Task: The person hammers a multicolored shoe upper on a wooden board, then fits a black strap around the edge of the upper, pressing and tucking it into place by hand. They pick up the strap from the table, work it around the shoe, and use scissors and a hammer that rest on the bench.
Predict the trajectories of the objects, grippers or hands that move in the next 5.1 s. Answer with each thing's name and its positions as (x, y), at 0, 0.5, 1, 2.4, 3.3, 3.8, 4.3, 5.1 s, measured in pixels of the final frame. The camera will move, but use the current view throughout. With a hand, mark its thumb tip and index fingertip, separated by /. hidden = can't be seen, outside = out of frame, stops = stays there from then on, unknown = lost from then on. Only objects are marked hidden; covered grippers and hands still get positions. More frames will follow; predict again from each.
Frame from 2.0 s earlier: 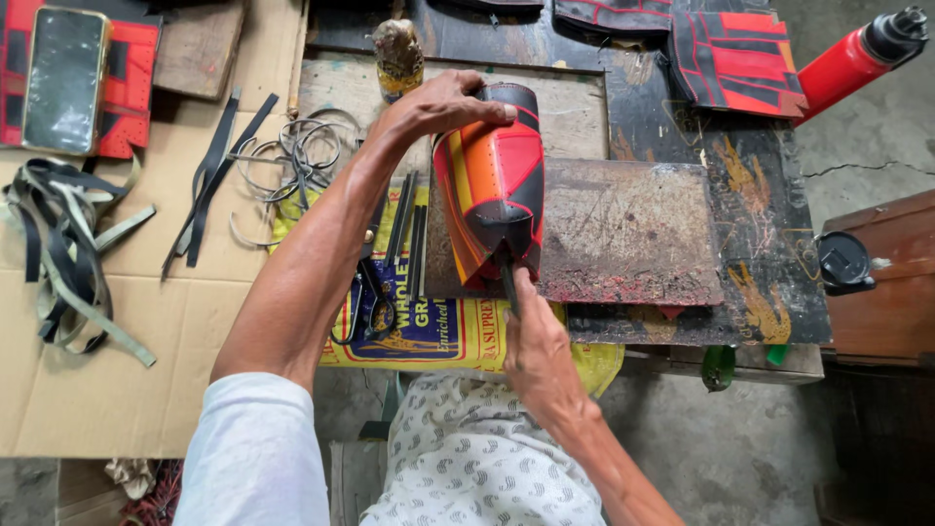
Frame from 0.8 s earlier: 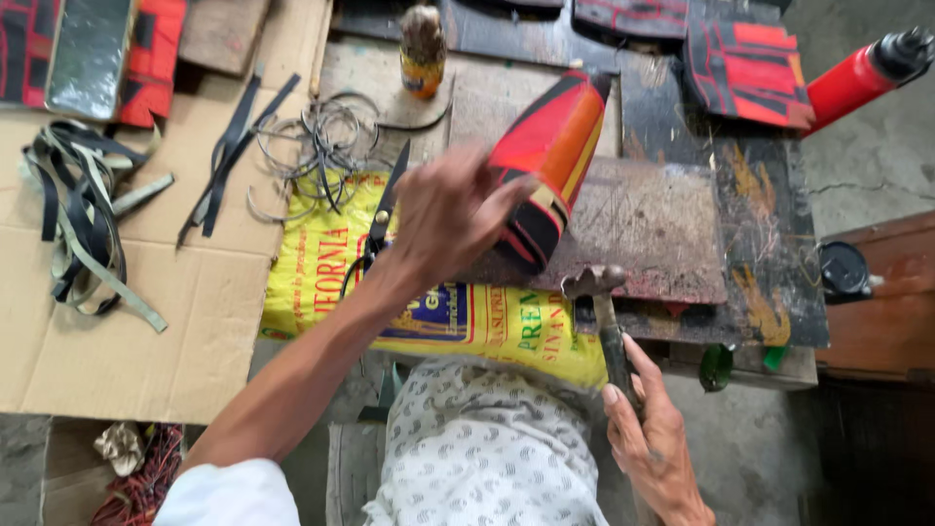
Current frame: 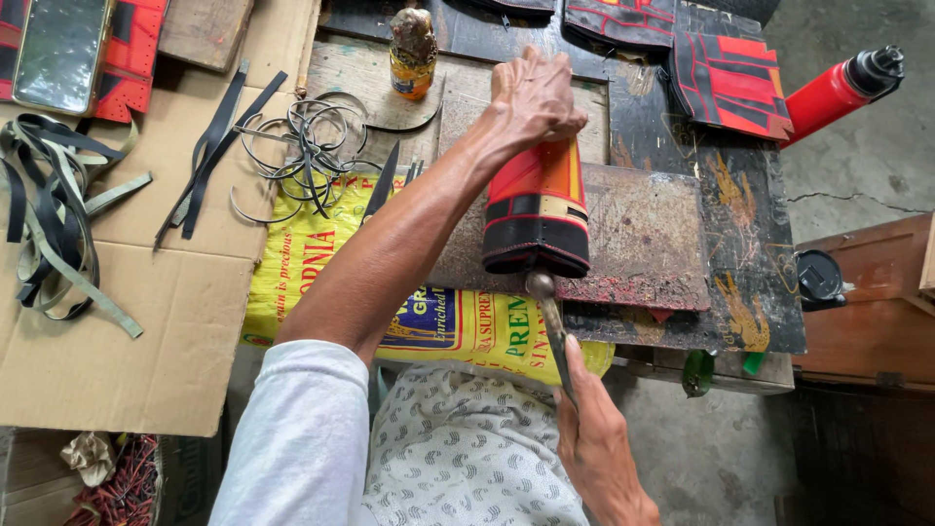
red and black patchwork leather shoe upper: (536, 187) (552, 199) (547, 201) (510, 198) (505, 193) (505, 195) (504, 195) (448, 107)
ball-peen hammer: (555, 333) (553, 296) (551, 291) hidden (517, 298) (511, 307) (557, 405) (643, 297)
left hand: (569, 107)/(547, 82) (597, 116)/(573, 101) (593, 128)/(575, 117) (543, 127)/(532, 117) (534, 114)/(515, 108) (537, 123)/(518, 114) (552, 110)/(538, 81) (352, 89)/(384, 35)
right hand: (560, 393)/(574, 338) (555, 331)/(575, 281) (549, 313)/(560, 272) (507, 290)/(507, 264) (532, 346)/(546, 286) (530, 364)/(541, 306) (586, 458)/(583, 396) (635, 339)/(659, 290)

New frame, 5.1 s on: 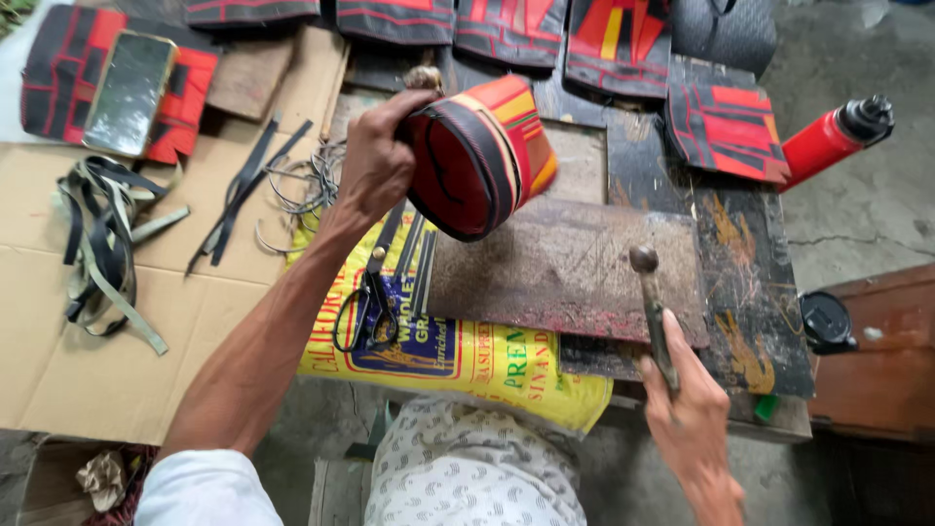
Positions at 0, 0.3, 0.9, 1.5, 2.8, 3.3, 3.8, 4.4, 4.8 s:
red and black patchwork leather shoe upper: (479, 153) (484, 170) (520, 179) (499, 234) (520, 200) (506, 226) (503, 238) stops
ball-peen hammer: (654, 321) (627, 273) (619, 272) (604, 269) stops
left hand: (398, 140)/(427, 96) (402, 188)/(407, 188) (385, 156)/(427, 159) (493, 124)/(492, 136) (477, 231)/(489, 211) (461, 235)/(468, 216) (466, 256)/(466, 237) (480, 254)/(478, 237) (482, 254)/(480, 238)
right hand: (657, 370)/(678, 321) (625, 305)/(637, 260) (605, 183)/(650, 130) (565, 304)/(584, 205) (517, 267)/(514, 207) (505, 261)/(502, 217) (500, 271)/(499, 226) (506, 263)/(503, 224) (507, 265)/(505, 225)

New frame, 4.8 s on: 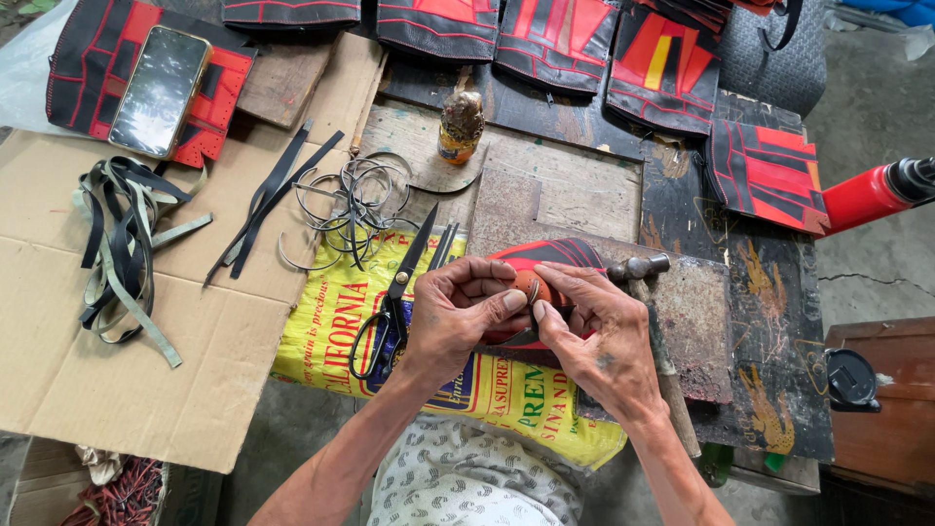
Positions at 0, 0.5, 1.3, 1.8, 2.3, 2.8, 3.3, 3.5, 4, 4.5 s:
red and black patchwork leather shoe upper: (538, 278) (532, 277) (528, 296) (528, 300) (527, 272) (514, 266) (547, 277) (548, 274) (544, 260) (563, 268)
left hand: (515, 296)/(513, 276) (527, 307)/(522, 290) (503, 355)/(488, 326) (503, 358)/(486, 344) (526, 354)/(508, 351) (535, 372)/(526, 370) (537, 358)/(517, 351) (540, 355)/(518, 348) (539, 328)/(513, 314) (524, 279)/(520, 253)
right hand: (541, 311)/(541, 268) (544, 316)/(542, 279) (523, 354)/(527, 312) (523, 354)/(530, 328) (553, 361)/(558, 350) (557, 364)/(559, 360) (576, 344)/(574, 340) (570, 347)/(574, 345) (566, 316)/(569, 315) (574, 305)/(585, 242)

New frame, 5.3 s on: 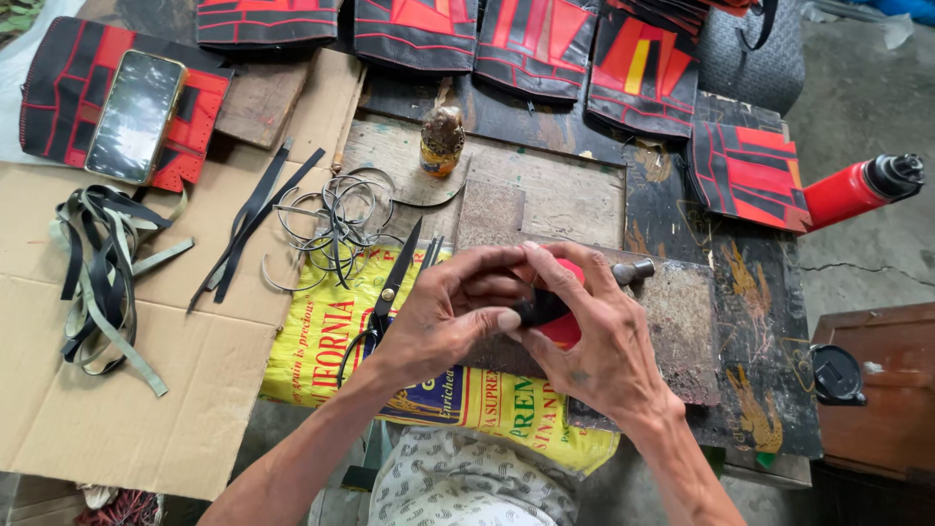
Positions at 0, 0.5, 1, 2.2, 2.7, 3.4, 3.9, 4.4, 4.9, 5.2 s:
red and black patchwork leather shoe upper: (552, 300) (538, 295) (542, 300) (545, 301) (548, 293) (543, 286) (524, 286) (537, 298) (546, 305) (546, 308)
left hand: (514, 322)/(521, 261) (515, 316)/(494, 285) (524, 331)/(509, 295) (534, 303)/(515, 272) (522, 299)/(506, 271) (520, 288)/(507, 258) (523, 286)/(506, 267) (538, 282)/(545, 220) (551, 279)/(558, 230) (550, 281)/(563, 242)
right hand: (519, 337)/(528, 247) (529, 340)/(544, 263) (561, 327)/(554, 281) (552, 304)/(544, 261) (546, 298)/(542, 254) (550, 286)/(544, 242) (539, 284)/(535, 234) (566, 307)/(575, 225) (587, 300)/(582, 227) (595, 284)/(582, 237)

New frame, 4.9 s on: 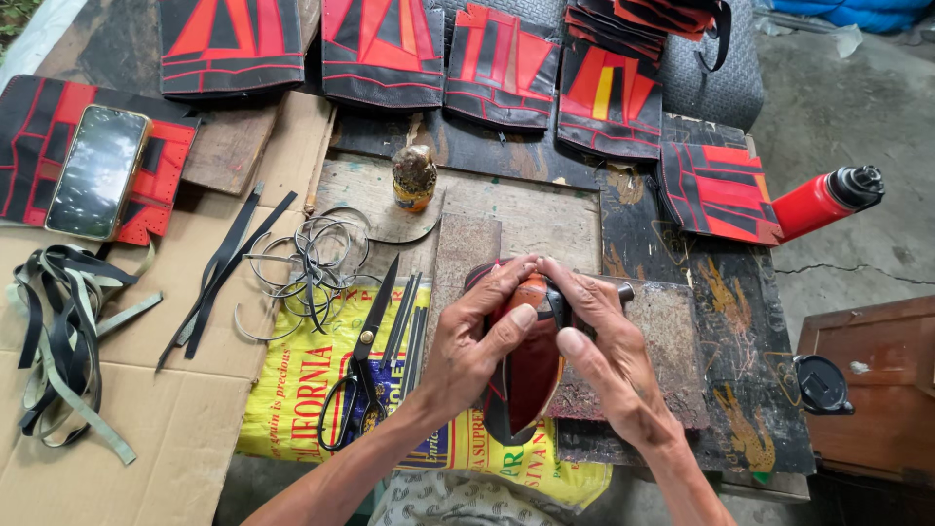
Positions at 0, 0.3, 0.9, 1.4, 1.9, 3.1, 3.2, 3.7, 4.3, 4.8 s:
red and black patchwork leather shoe upper: (523, 343) (523, 345) (523, 351) (520, 352) (524, 353) (497, 325) (484, 330) (499, 333) (519, 336) (535, 337)
left hand: (525, 317)/(531, 266) (526, 318)/(537, 276) (535, 327)/(543, 283) (537, 334)/(548, 286) (542, 336)/(552, 293) (516, 465)/(496, 381) (493, 446)/(476, 364) (508, 392)/(508, 378) (552, 409)/(551, 406) (584, 426)/(584, 426)
right hand: (563, 337)/(553, 262) (570, 319)/(555, 272) (558, 323)/(548, 280) (560, 330)/(552, 284) (558, 333)/(551, 286) (550, 321)/(537, 301) (531, 347)/(519, 324) (537, 401)/(543, 382) (573, 417)/(580, 411) (602, 435)/(606, 435)

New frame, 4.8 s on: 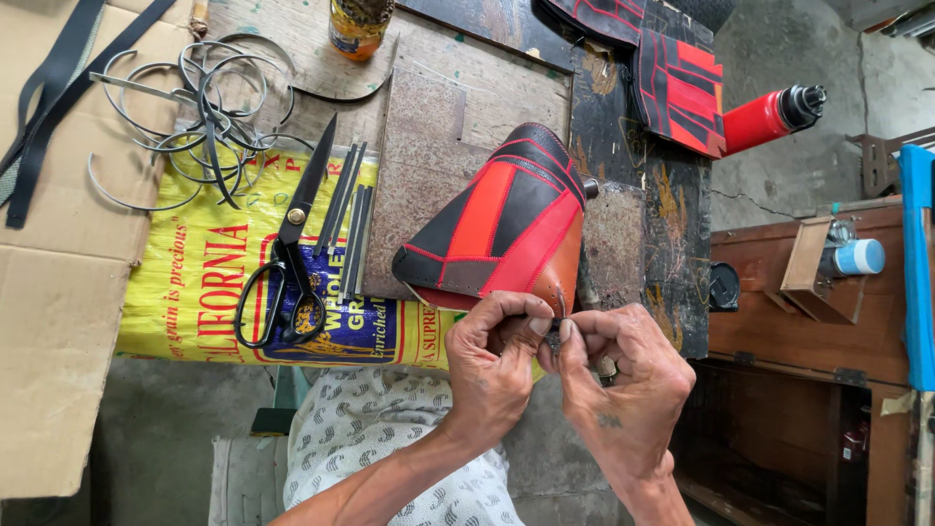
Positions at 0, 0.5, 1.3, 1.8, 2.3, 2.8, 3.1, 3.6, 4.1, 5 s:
red and black patchwork leather shoe upper: (504, 222) (497, 219) (486, 193) (493, 198) (491, 196) (488, 196) (487, 193) (480, 164) (501, 166) (512, 124)
left hand: (545, 317)/(545, 317) (544, 310)/(544, 315) (520, 270)/(512, 277) (535, 293)/(526, 305) (524, 302)/(513, 319) (506, 277)/(490, 291) (507, 273)/(492, 292) (475, 251)/(461, 247) (440, 223)/(465, 192) (486, 207)/(525, 110)
right hand: (568, 326)/(575, 325) (570, 312)/(573, 310) (536, 277)/(544, 270) (561, 292)/(566, 284) (556, 287)/(552, 287) (541, 287)/(540, 278) (535, 281)/(538, 277) (534, 246)/(537, 236) (491, 250)/(532, 169) (572, 185)/(613, 155)

